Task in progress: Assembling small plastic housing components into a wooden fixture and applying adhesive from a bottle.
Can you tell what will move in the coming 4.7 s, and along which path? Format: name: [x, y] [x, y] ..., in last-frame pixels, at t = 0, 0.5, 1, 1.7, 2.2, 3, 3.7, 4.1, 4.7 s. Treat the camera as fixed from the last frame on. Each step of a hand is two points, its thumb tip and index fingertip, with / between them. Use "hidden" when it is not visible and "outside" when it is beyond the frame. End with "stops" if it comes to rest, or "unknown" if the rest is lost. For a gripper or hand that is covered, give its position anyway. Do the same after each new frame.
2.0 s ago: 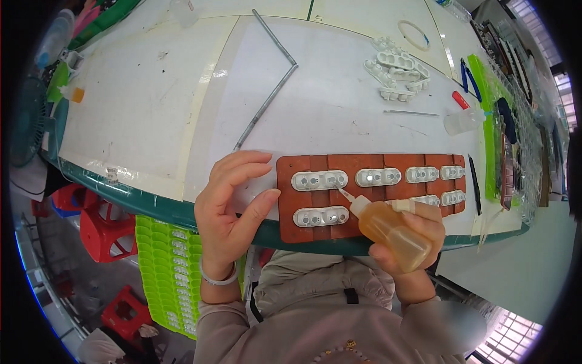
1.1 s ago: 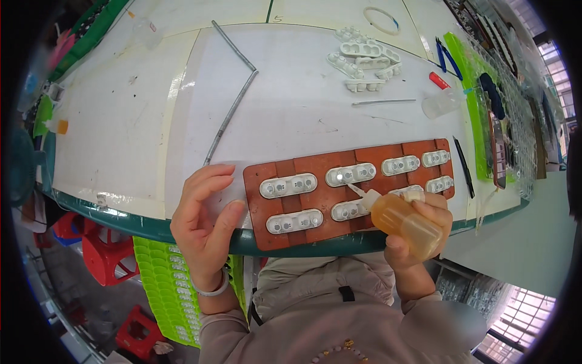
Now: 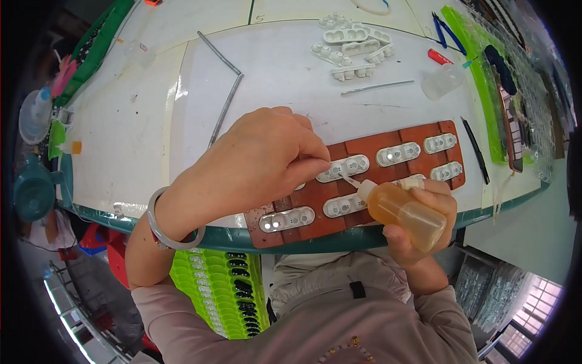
squeeze bottle of amber glue: [403, 212] [417, 214] [417, 201] [425, 196] [449, 198] [451, 189] [460, 193] [461, 191] [469, 192]
left hand: [317, 169]/[322, 161] [314, 170]/[316, 164] [315, 170]/[315, 163] [215, 78]/[216, 61] [251, 195]/[246, 177] [439, 347]/[449, 336] [187, 166]/[191, 142] [139, 92]/[152, 76] [150, 94]/[164, 82]
right hand: [365, 236]/[418, 189] [382, 238]/[429, 191] [388, 215]/[433, 179] [401, 208]/[438, 174] [431, 215]/[463, 177] [431, 199]/[464, 169] [440, 203]/[473, 174] [440, 198]/[470, 173] [459, 194]/[476, 174]

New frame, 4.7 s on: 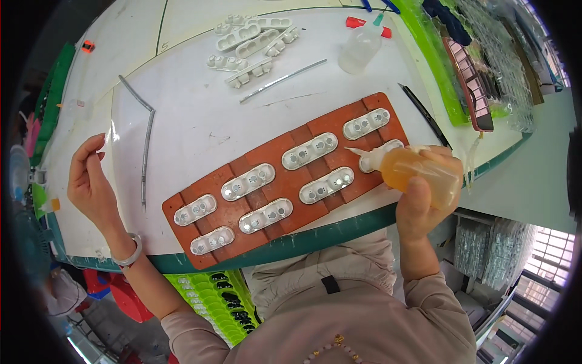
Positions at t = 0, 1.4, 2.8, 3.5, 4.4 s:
squeeze bottle of amber glue: [416, 173] [427, 156] [444, 148] [439, 142] [443, 143]
left hand: [88, 154]/[96, 139] [107, 141]/[107, 131] [336, 127]/[333, 124] [256, 79]/[265, 64] [105, 133]/[105, 123]
right hand: [402, 180]/[426, 148] [410, 164]/[435, 137] [440, 152]/[447, 129] [440, 144]/[440, 122] [440, 142]/[448, 127]

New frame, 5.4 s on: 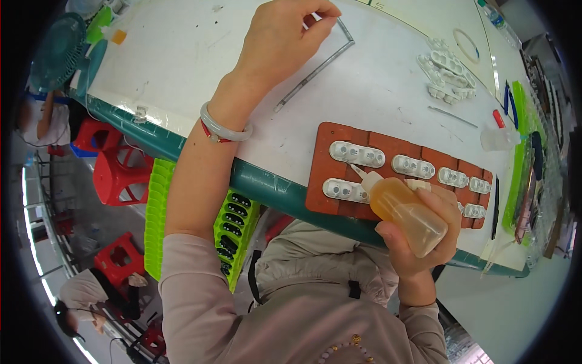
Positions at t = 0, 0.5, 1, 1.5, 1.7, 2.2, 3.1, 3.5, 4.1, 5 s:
squeeze bottle of amber glue: [405, 213] [412, 216] [428, 226] [441, 236] [438, 226] [452, 233] [467, 233] [473, 238] [478, 238] [490, 240]
left hand: [331, 25]/[335, 14] [344, 28]/[342, 24] [337, 34]/[340, 22] [332, 35]/[336, 21] [333, 36]/[333, 22] [327, 35]/[329, 24] [311, 32]/[313, 20] [310, 31]/[313, 20] [307, 32]/[308, 21] [296, 32]/[298, 21]
right hand: [368, 239]/[420, 191] [376, 228]/[430, 196] unknown

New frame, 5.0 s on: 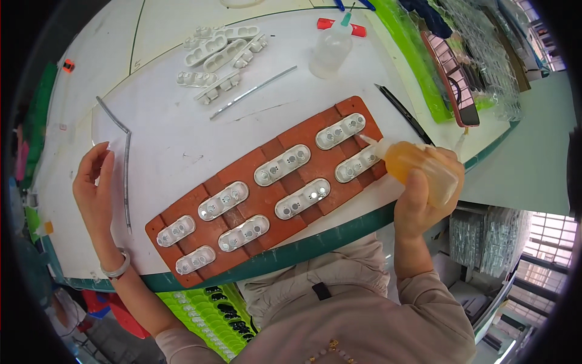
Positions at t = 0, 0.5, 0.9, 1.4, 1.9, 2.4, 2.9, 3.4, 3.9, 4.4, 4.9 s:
squeeze bottle of amber glue: [418, 169] [421, 163] [408, 216] [252, 287] [264, 283] [265, 286] [287, 286] [285, 284] [289, 277] [321, 268] [323, 262]
left hand: [107, 158]/[104, 146] [109, 156]/[107, 144] [114, 147]/[113, 136] [118, 144]/[115, 135] [119, 146]/[116, 136] [120, 147]/[117, 138] [119, 148]/[116, 139] [120, 150]/[118, 139] [120, 151]/[116, 138] [119, 154]/[117, 143] [118, 155]/[117, 143]
right hand: [399, 172]/[429, 151] [407, 158]/[433, 145] [417, 233]/[411, 201] [252, 306]/[244, 273] [262, 304]/[266, 265] [267, 312]/[269, 270] [280, 310]/[294, 270] [278, 303]/[282, 273] [288, 306]/[301, 254] [319, 297]/[335, 244] [305, 283]/[327, 244]

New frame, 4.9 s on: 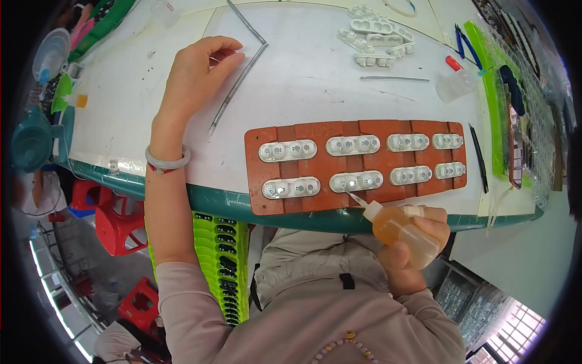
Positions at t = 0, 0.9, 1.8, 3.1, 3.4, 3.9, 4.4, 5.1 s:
squeeze bottle of amber glue: [403, 235] [421, 237] [425, 230] [449, 226] [445, 225] [458, 226] [452, 224] [459, 218]
left hand: [235, 57]/[236, 47] [232, 58]/[232, 49] [233, 57]/[231, 50] [224, 57]/[225, 49] [224, 58]/[223, 50] [220, 54]/[222, 47] stops
right hand: [373, 252]/[415, 218] [389, 259]/[437, 223] [400, 245]/[439, 215] [448, 238]/[460, 212] [439, 238]/[456, 210] [458, 236]/[468, 210] [447, 228]/[463, 210] [457, 224]/[466, 203]

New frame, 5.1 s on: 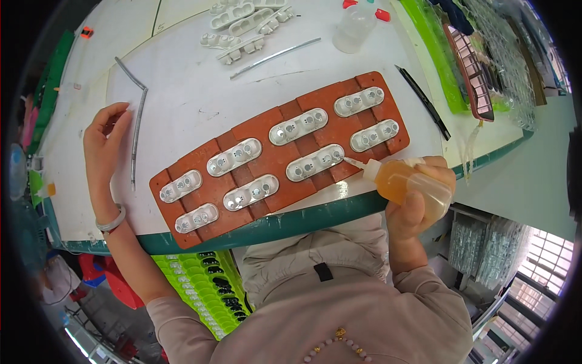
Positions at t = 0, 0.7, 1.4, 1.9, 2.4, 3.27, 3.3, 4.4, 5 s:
squeeze bottle of amber glue: [411, 188] [432, 179] [435, 178] [449, 175] [441, 173] [459, 194] [453, 200] [283, 247] [292, 240]
left hand: [124, 115]/[125, 106] [124, 117]/[124, 108] [124, 117]/[125, 108] [123, 118]/[123, 111] [123, 119]/[123, 110] [129, 113]/[129, 106] [133, 106]/[133, 99] [131, 106]/[132, 101] [139, 106]/[138, 100]
right hand: [406, 198]/[418, 165] [426, 187]/[438, 161] [433, 186]/[440, 160] [449, 181]/[454, 158] [443, 179]/[445, 158] [459, 204]/[460, 181] [459, 216]/[461, 190] [274, 271]/[290, 225] [280, 261]/[299, 218]

